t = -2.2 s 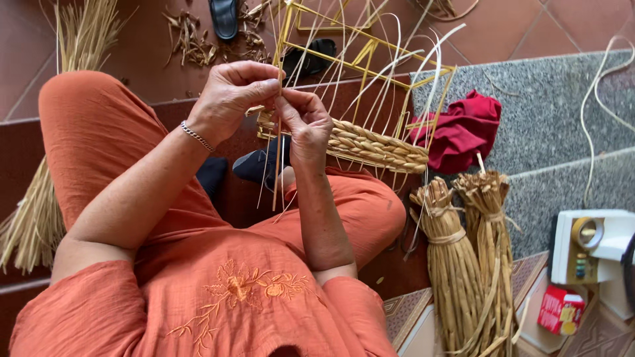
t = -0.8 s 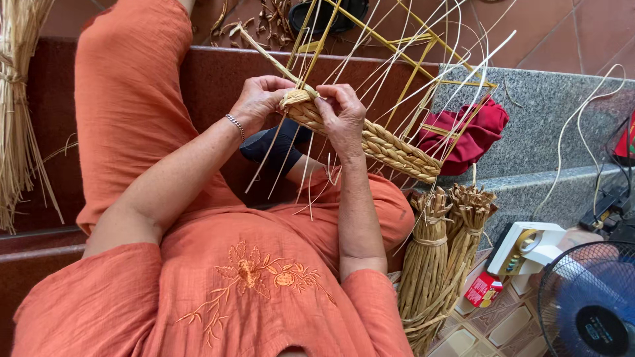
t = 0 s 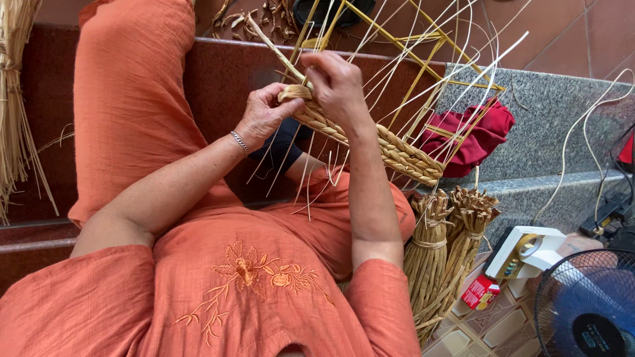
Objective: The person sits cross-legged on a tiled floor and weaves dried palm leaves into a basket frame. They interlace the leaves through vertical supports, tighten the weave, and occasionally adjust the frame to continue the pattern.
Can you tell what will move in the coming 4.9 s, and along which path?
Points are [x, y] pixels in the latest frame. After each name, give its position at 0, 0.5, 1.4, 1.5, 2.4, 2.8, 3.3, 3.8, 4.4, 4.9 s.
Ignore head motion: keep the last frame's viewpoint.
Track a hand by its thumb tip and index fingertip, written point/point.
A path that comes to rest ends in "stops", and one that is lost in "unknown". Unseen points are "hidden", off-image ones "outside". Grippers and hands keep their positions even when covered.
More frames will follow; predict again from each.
partly woven basket on yellow frame: [385, 99] [382, 100] [391, 100] [388, 98] [391, 105] [390, 107] [383, 128] [339, 127] [379, 118] [390, 97]
left hand: [300, 103]/[301, 94] [297, 88]/[298, 92] [300, 76]/[298, 76] [300, 80]/[300, 79] [308, 75]/[310, 65] [313, 76]/[317, 69] [308, 85]/[312, 81] [276, 85]/[275, 84] [298, 87]/[303, 90] [295, 87]/[309, 75]
right hand: [306, 68]/[303, 59] [304, 75]/[303, 70] [314, 88]/[316, 74] [316, 87]/[318, 75] [318, 103]/[320, 87] [311, 92]/[314, 89] [347, 137]/[349, 131] [381, 249]/[383, 245] [356, 174]/[361, 169] [302, 102]/[306, 91]

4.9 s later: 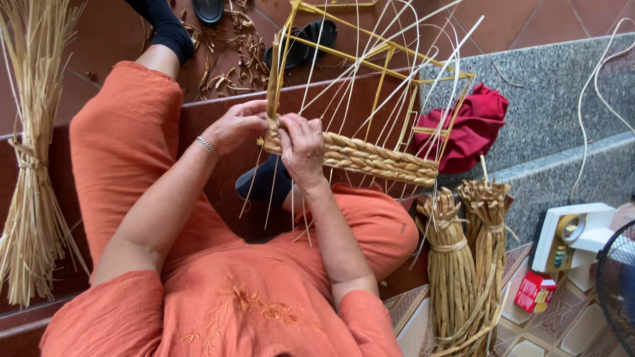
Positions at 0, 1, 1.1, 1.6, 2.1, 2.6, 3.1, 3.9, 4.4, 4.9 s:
long dried palm leaf strip: hidden outside [258, 4] [195, 71] [125, 147] [128, 158] [169, 144] [164, 137] [162, 106] [228, 76]
left hand: [272, 117]/[284, 104] [252, 20]/[255, 12] [220, 46]/[226, 38] [72, 111]/[90, 107] [234, 105]/[230, 107] [278, 117]/[289, 114] [281, 115]/[278, 115] [276, 111]/[272, 100] [259, 115]/[256, 112] [295, 151]/[303, 145]
right hand: [281, 128]/[282, 118] [285, 129]/[287, 119] [284, 129]/[284, 119] [288, 112]/[282, 104] [299, 105]/[295, 91] [300, 102]/[302, 96] [391, 143]/[396, 138] [295, 127]/[296, 120] [291, 123]/[293, 111] [280, 117]/[291, 107]

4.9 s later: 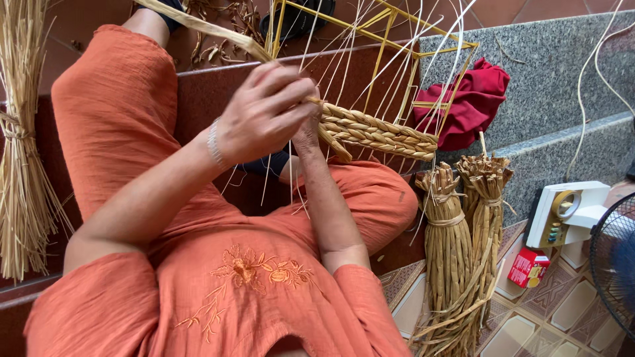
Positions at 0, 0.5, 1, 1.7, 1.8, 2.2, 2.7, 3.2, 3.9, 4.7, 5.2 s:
partly woven basket on yellow frame: [362, 79] [360, 80] [362, 77] [360, 79] [359, 80] [360, 81] [357, 79] [358, 83] [362, 82] [360, 83] [346, 81]
long dried palm leaf strip: [223, 34] [298, 50] [272, 34] [294, 31] [327, 26] [340, 44] [319, 52] [367, 123] [373, 128] stops
left hand: [293, 112]/[301, 105] [282, 93]/[283, 86] [282, 81]/[277, 65] [289, 84]/[285, 77] [287, 85]/[282, 77] [284, 88]/[277, 80] [283, 76]/[278, 67] [287, 78]/[284, 59] [285, 80]/[280, 77] [271, 77]/[269, 84] [252, 87]/[246, 78]
right hand: [277, 82]/[288, 72] [290, 85]/[291, 78] [304, 66]/[309, 74] [296, 80]/[291, 70] [300, 82]/[301, 72] [296, 90]/[314, 97] [295, 97]/[308, 112] [389, 124]/[399, 124] [301, 109]/[315, 113] [309, 112]/[317, 114] [298, 116]/[303, 114]

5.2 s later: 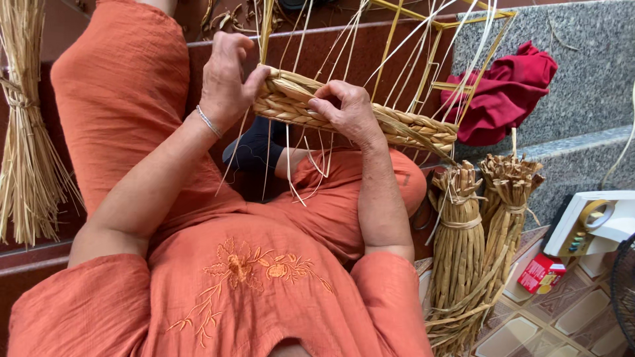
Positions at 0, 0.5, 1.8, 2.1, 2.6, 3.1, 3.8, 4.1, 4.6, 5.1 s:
long dried palm leaf strip: [392, 123] [398, 127] [358, 70] [387, 90] [374, 146] [385, 148] [384, 138] [373, 138] [384, 148] [389, 129]
left hand: [263, 68]/[256, 57] [282, 93]/[296, 71] [299, 82]/[301, 75] [299, 82]/[300, 75] [294, 75]/[288, 72] [276, 41]/[273, 31] [274, 68]/[275, 70] [278, 77]/[280, 79] [298, 80]/[296, 48] [296, 75]/[311, 64]
right hand: [311, 103]/[317, 101] [317, 115]/[317, 103] [298, 85]/[296, 80] [315, 73]/[320, 65] [303, 86]/[322, 94] [316, 93]/[338, 102] [326, 93]/[347, 102] [336, 97]/[355, 99] [338, 110]/[350, 102] [367, 125]/[374, 126]

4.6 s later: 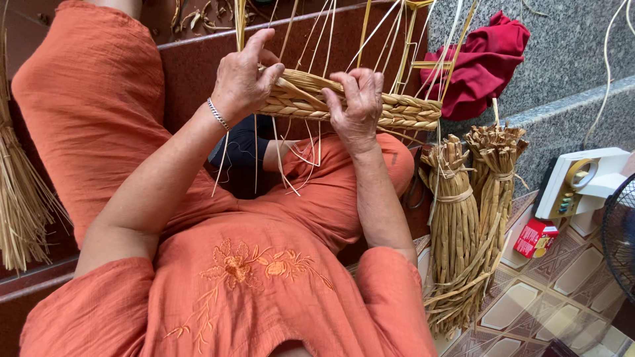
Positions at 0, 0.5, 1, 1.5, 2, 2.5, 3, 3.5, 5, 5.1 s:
partly woven basket on yellow frame: [347, 54] [346, 56] [345, 58] [348, 49] [349, 50] [350, 52] [349, 53] [348, 50] [339, 62] [336, 61]
long dried palm leaf strip: [372, 125] [374, 105] [380, 16] [292, 14] [333, 11] [138, 82] [388, 86] [369, 94] stops
left hand: [278, 65]/[272, 32] [275, 61]/[290, 48] [289, 63]/[285, 57] [282, 60]/[283, 43] [290, 75]/[294, 65] [287, 76]/[283, 69] [287, 70]/[282, 67] [279, 35]/[271, 8] [272, 69]/[270, 41] [278, 69]/[277, 43]
right hand: [322, 92]/[333, 82] [352, 104]/[360, 104] [343, 47]/[350, 45] [312, 50]/[315, 39] [289, 62]/[286, 52] [295, 63]/[314, 62] [304, 82]/[326, 89] [336, 86]/[363, 97] [324, 107]/[333, 98] [313, 122]/[323, 106]

